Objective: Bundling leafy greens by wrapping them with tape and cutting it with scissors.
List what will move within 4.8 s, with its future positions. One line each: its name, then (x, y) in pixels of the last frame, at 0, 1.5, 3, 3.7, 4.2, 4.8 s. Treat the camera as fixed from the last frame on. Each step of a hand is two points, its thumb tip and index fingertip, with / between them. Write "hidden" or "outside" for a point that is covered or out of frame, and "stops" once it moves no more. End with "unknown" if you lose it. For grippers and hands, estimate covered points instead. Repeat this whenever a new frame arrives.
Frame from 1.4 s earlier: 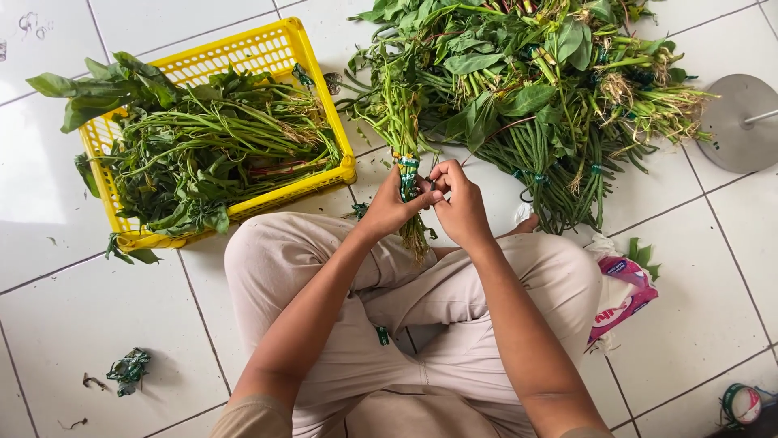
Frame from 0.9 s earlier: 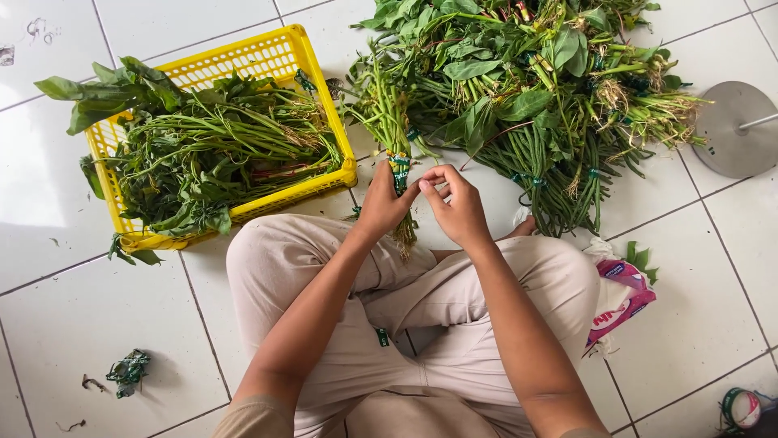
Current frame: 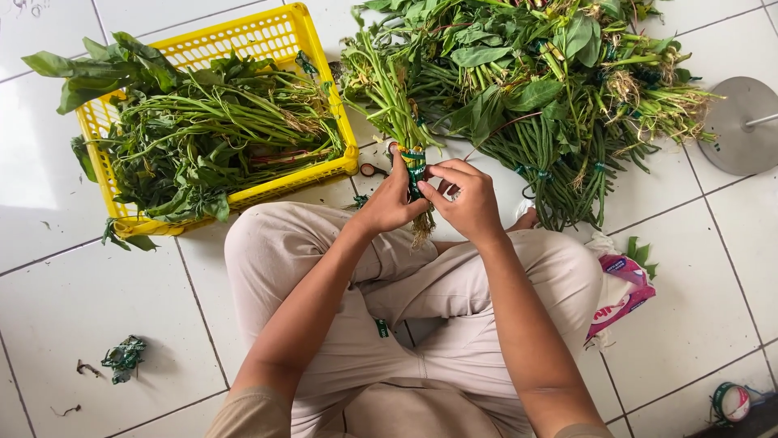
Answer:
bunch of leafy green stems with roots: (400, 128) (399, 133) (411, 147) (400, 130) (403, 122) (404, 124)
left hand: (425, 202)/(396, 147) (403, 166)/(410, 163) (435, 184)/(422, 177) (426, 183)/(415, 138) (430, 182)/(415, 166) (424, 182)/(414, 144)
right hand: (421, 184)/(425, 170) (434, 166)/(434, 170) (448, 173)/(456, 196) (427, 168)/(433, 158) (439, 166)/(437, 168) (434, 172)/(437, 174)

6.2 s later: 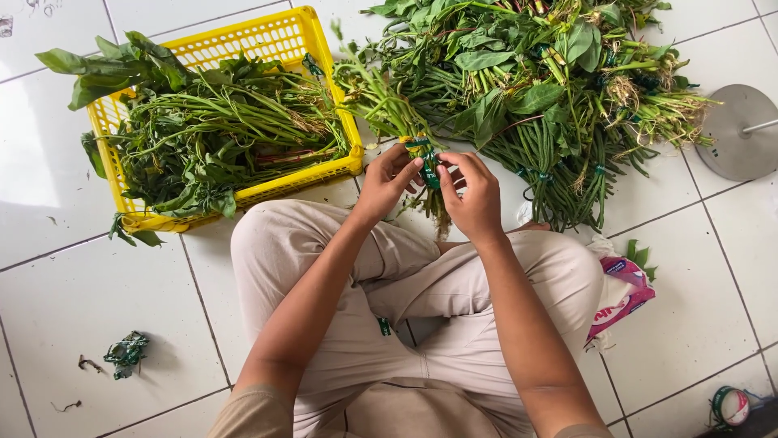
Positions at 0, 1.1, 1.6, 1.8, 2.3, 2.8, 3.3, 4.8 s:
bunch of leafy green stems with roots: (397, 122) (345, 155) (334, 148) (335, 144) (360, 157) (373, 159) (373, 150) (349, 140)
strip of green printed tape: (427, 165) (409, 155) (405, 151) (403, 149) (399, 145) (410, 150) (383, 145) (428, 175)
left hand: (419, 162)/(421, 156) (416, 151)/(410, 163) (401, 142)/(380, 139) (399, 139)/(380, 139) (409, 145)/(404, 136) (434, 164)/(421, 135) (393, 145)/(392, 150) (412, 180)/(406, 167)
right hand: (441, 166)/(439, 155) (426, 171)/(424, 177) (411, 187)/(402, 189) (408, 192)/(397, 195) (425, 180)/(404, 178) (432, 173)/(427, 175) (429, 177)/(423, 167) (419, 183)/(438, 182)

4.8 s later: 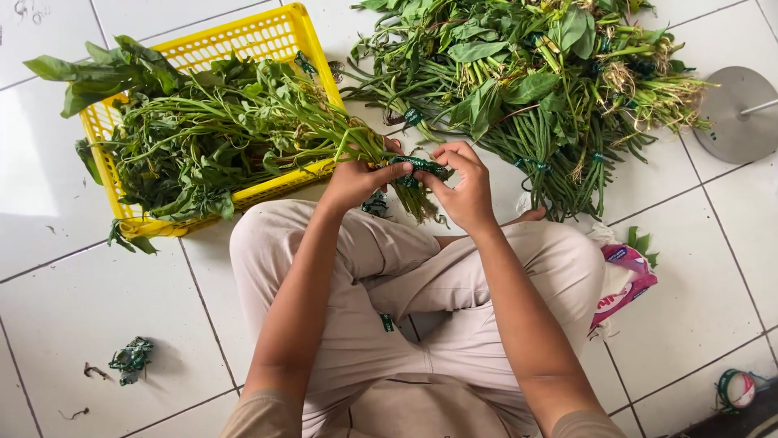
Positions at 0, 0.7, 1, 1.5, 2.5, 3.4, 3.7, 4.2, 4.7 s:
bunch of leafy green stems with roots: (340, 134) (346, 125) (335, 126) (345, 129) (367, 134) (363, 132) (358, 132) stops
strip of green printed tape: (421, 167) (432, 151) (424, 149) (424, 147) (420, 149) (416, 146) (409, 145) (411, 147) (414, 153)
single green stem: hidden hidden (462, 163) (449, 163) (423, 164) (430, 156) (464, 150) (438, 163) (483, 150)
left hand: (404, 172)/(398, 159) (420, 174)/(400, 149) (395, 151)/(389, 143) (400, 157)/(400, 147) (407, 152)/(404, 162) (410, 169)/(403, 163) (399, 155)/(388, 146) (413, 146)/(396, 164) (407, 155)/(399, 153)
right hand: (412, 175)/(431, 174) (450, 150)/(452, 148) (437, 160)/(448, 152) (451, 151)/(443, 160) (430, 163)/(428, 168) (443, 159)/(441, 172) (474, 146)/(464, 151) (431, 164)/(428, 182) (483, 139)/(476, 158)

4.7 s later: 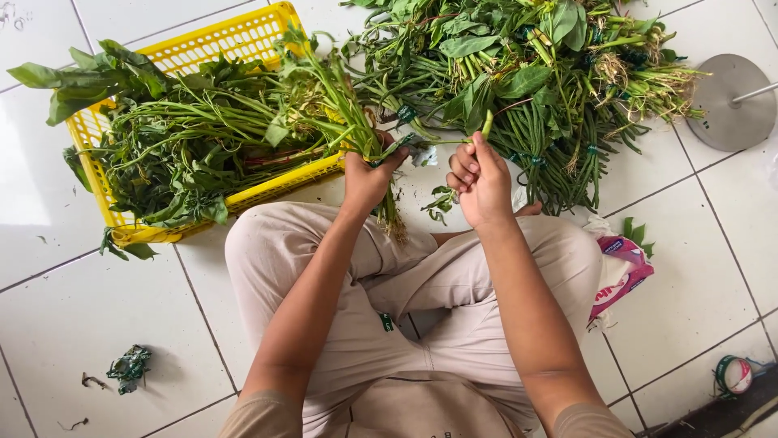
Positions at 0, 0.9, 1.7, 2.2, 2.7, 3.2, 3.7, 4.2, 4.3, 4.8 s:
bunch of leafy green stems with roots: (349, 128) (362, 128) (366, 128) (359, 130) (357, 129) (365, 131) (358, 136) (364, 140) (364, 139) (357, 137)
strip of green printed tape: (410, 148) (411, 161) (410, 170) (413, 165) (402, 157) (405, 158) (399, 164) stops
single green stem: (479, 144) (453, 167) (454, 185) (453, 180) (434, 178) stops
left hand: (403, 150)/(394, 149) (402, 165)/(403, 146) (416, 173)/(412, 163) (406, 168)/(405, 156) (402, 160)/(397, 149) (412, 172)/(406, 151) (408, 169)/(404, 146) (408, 167)/(407, 165) (406, 167)/(405, 165) (401, 173)/(392, 167)
right hand: (479, 133)/(473, 152) (429, 157)/(432, 170) (432, 172)/(444, 194) (438, 165)/(445, 178) (416, 170)/(424, 185) (424, 165)/(432, 182) (413, 178)/(419, 196) (419, 176)/(435, 191) (417, 177)/(434, 192) (421, 176)/(429, 174)

